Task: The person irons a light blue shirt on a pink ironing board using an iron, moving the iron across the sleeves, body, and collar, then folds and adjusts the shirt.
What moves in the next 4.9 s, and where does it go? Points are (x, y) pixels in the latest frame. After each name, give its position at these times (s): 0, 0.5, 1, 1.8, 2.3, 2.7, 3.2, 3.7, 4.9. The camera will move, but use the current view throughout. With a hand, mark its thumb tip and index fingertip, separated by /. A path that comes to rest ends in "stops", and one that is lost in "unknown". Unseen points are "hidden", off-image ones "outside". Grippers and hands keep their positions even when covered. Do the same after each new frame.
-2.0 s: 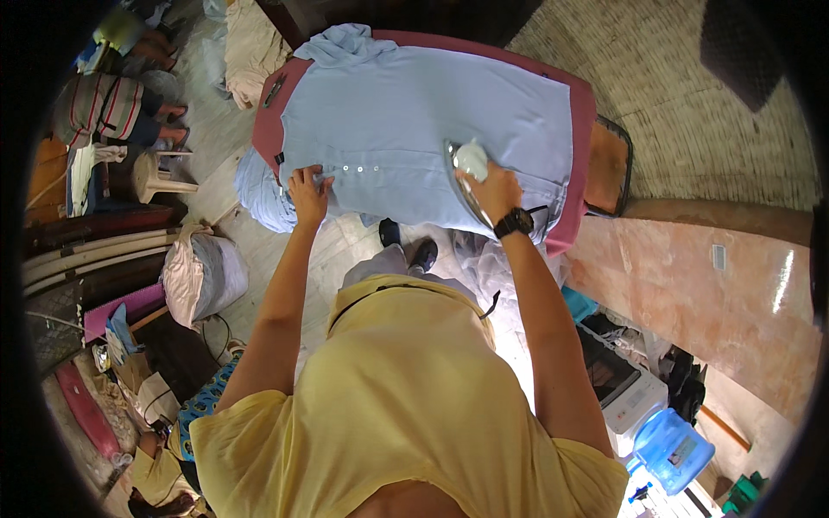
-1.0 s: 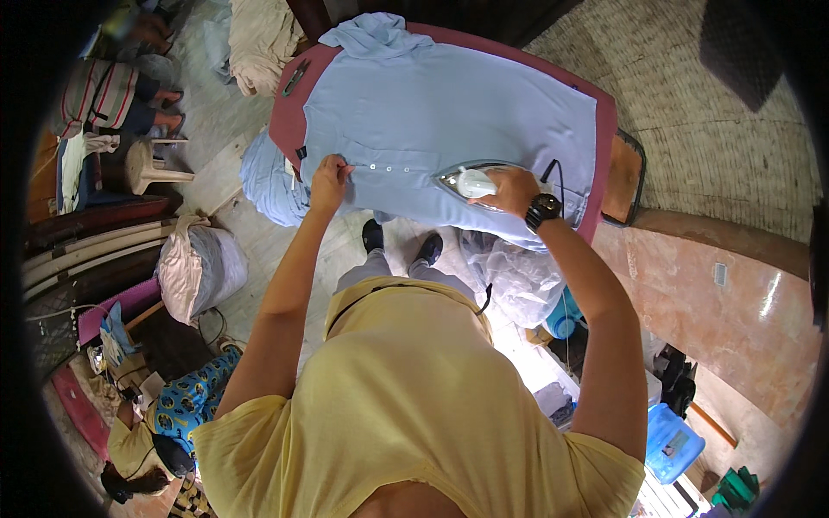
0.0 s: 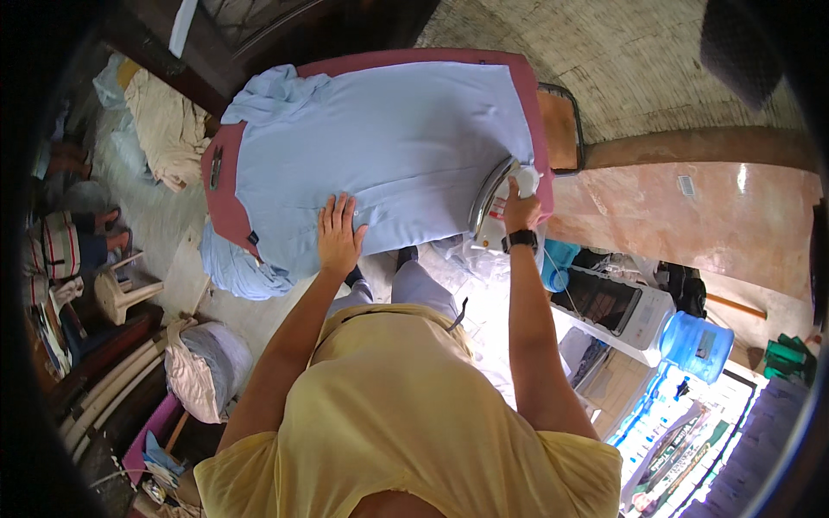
light blue buttoned shirt: (378, 162) (396, 150) (407, 153) (407, 153) (392, 167) (354, 217) (375, 267) (437, 240) (406, 176)
white steam iron: (505, 201) (554, 164) (563, 133) (570, 138) stops
left hand: (365, 225)/(352, 198) (356, 225)/(343, 201) (359, 236)/(347, 223) (409, 238)/(397, 236) (486, 231)/(478, 217) (475, 228)/(462, 222) (324, 354)/(308, 347) (114, 352)/(64, 328) (309, 289)/(286, 277)
right hand: (510, 178)/(517, 192) (552, 137)/(563, 147) (557, 110)/(569, 120) (515, 76)/(522, 60) (485, 75)/(480, 76) (412, 131)/(382, 127) (787, 172)/(784, 149) (748, 69)/(726, 41) (524, 213)/(534, 203)

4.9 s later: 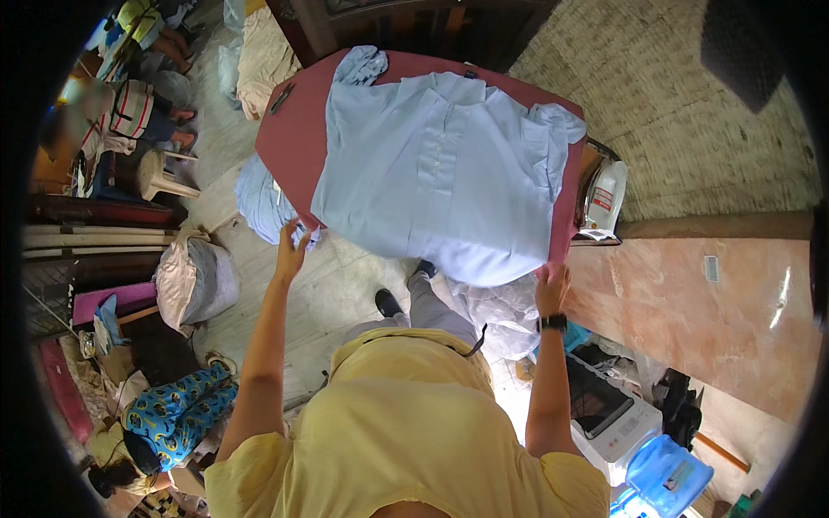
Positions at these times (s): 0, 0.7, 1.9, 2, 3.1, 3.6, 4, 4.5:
light blue buttoned shirt: (440, 181) (434, 173) (425, 162) (431, 161) (462, 162) (454, 157) (453, 155) (461, 153)
left hand: (309, 236)/(295, 216) (296, 182)/(288, 168) (363, 89)/(368, 73) (354, 86)/(362, 66) (508, 125)/(509, 115) (417, 86)/(411, 75) (422, 92)/(417, 82) (501, 124)/(505, 117)
right hand: (541, 268)/(555, 261) (534, 208)/(542, 202) (561, 150)/(566, 138) (580, 163)/(586, 150) (568, 173)/(578, 170) (508, 123)/(514, 117) (505, 118)/(512, 120) (577, 152)/(594, 153)

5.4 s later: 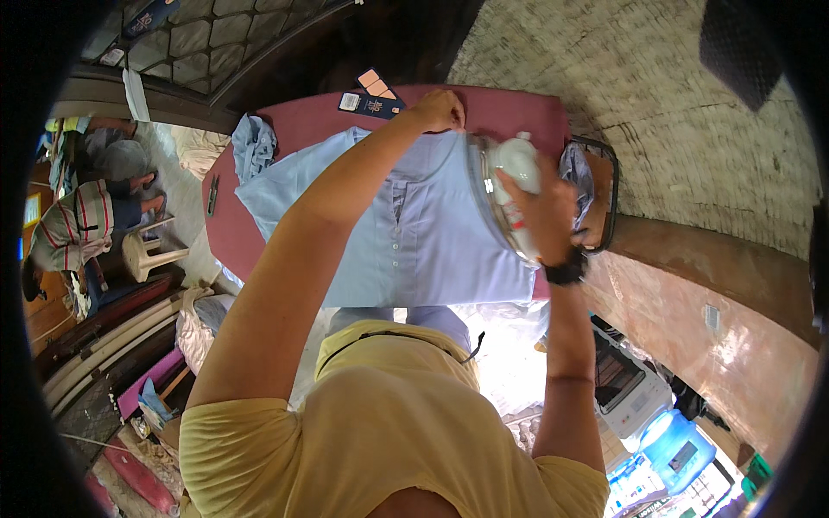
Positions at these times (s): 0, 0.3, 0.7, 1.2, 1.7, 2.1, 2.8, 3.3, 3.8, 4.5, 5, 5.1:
light blue buttoned shirt: (408, 227) (401, 225) (398, 228) (401, 229) (403, 227) (398, 225) (388, 228) (390, 227) (401, 226) (425, 210) (347, 248) (304, 254)
white steam iron: (514, 194) (479, 163) (464, 157) (463, 161) (464, 183) (464, 194) (447, 198) (527, 163) (616, 246) (606, 220) (596, 212) (597, 215)
left hand: (460, 131)/(459, 122) (425, 98)/(425, 90) (407, 183)/(403, 177) (418, 185)/(407, 181) (418, 187)/(410, 182) (383, 173)/(386, 167) (390, 187)/(386, 172) (388, 188)/(388, 177) (371, 189)/(383, 177) (544, 145)/(540, 138) (276, 193)/(265, 184) (225, 201)/(214, 197)
right hand: (500, 176)/(534, 158) (463, 147)/(493, 135) (449, 145)/(478, 128) (448, 148)/(479, 130) (449, 177)/(474, 154) (447, 192)/(469, 161) (437, 196)/(459, 167) (519, 129)/(552, 116) (619, 209)/(643, 216) (605, 190)/(628, 194) (599, 185)/(623, 187) (602, 185)/(624, 186)

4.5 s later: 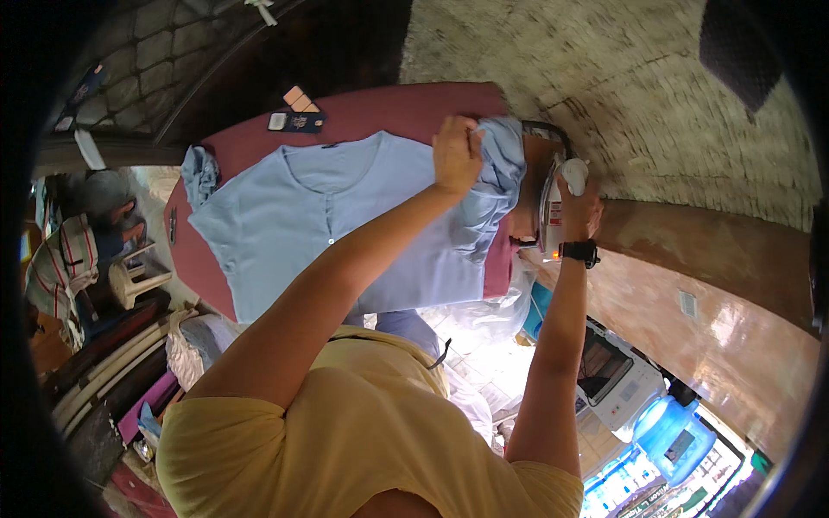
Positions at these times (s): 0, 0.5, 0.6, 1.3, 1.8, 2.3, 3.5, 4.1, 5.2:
light blue buttoned shirt: (347, 220) (230, 272) (199, 281) (199, 281) (199, 281) (199, 281) (307, 245) (328, 238) (324, 246)
white steam iron: (561, 207) (553, 199) (556, 202) (527, 209) stops
small black thread snips: (172, 225) (172, 225) (172, 221) (244, 250) (305, 180) (298, 216) (299, 185) (323, 181) (305, 200)
left hand: (482, 135)/(476, 128) (225, 215)/(214, 208) (186, 226)/(175, 224) (250, 255)/(247, 252) (295, 162)/(301, 156) (287, 178)/(286, 175) (293, 176)/(297, 178) (283, 200)/(285, 196) (282, 193)/(279, 192)
right hand: (558, 176)/(586, 177) (553, 171)/(583, 170) (556, 170)/(584, 169) (265, 249)/(271, 235) (308, 186)/(314, 174) (307, 218)/(303, 206) (310, 188)/(313, 185) (321, 180)/(328, 171) (311, 204)/(312, 190)

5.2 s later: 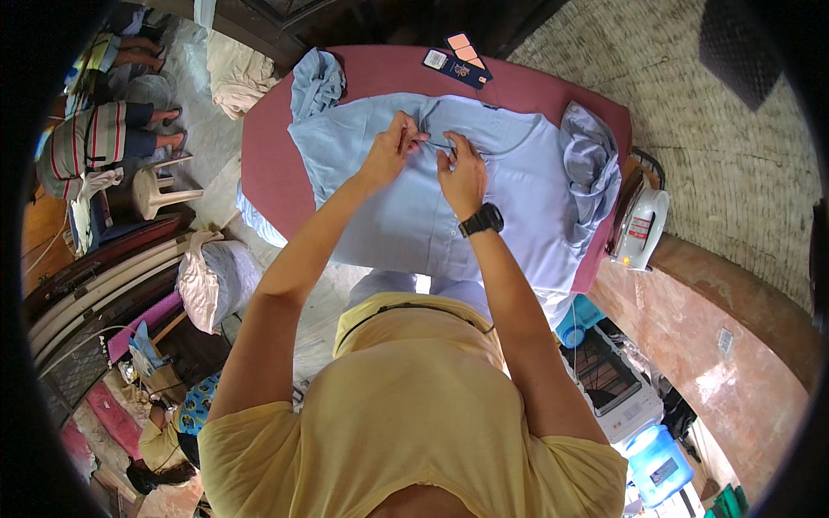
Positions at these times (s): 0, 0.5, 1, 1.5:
small black thread snips: (444, 149) (470, 158) (466, 164) (430, 160)
left hand: (413, 133)/(411, 130) (421, 148)/(420, 140) (420, 142)/(422, 144) (423, 140)/(423, 146)
right hand: (441, 155)/(446, 141) (445, 149)/(450, 146) (448, 151)/(448, 158) (437, 148)/(423, 167)

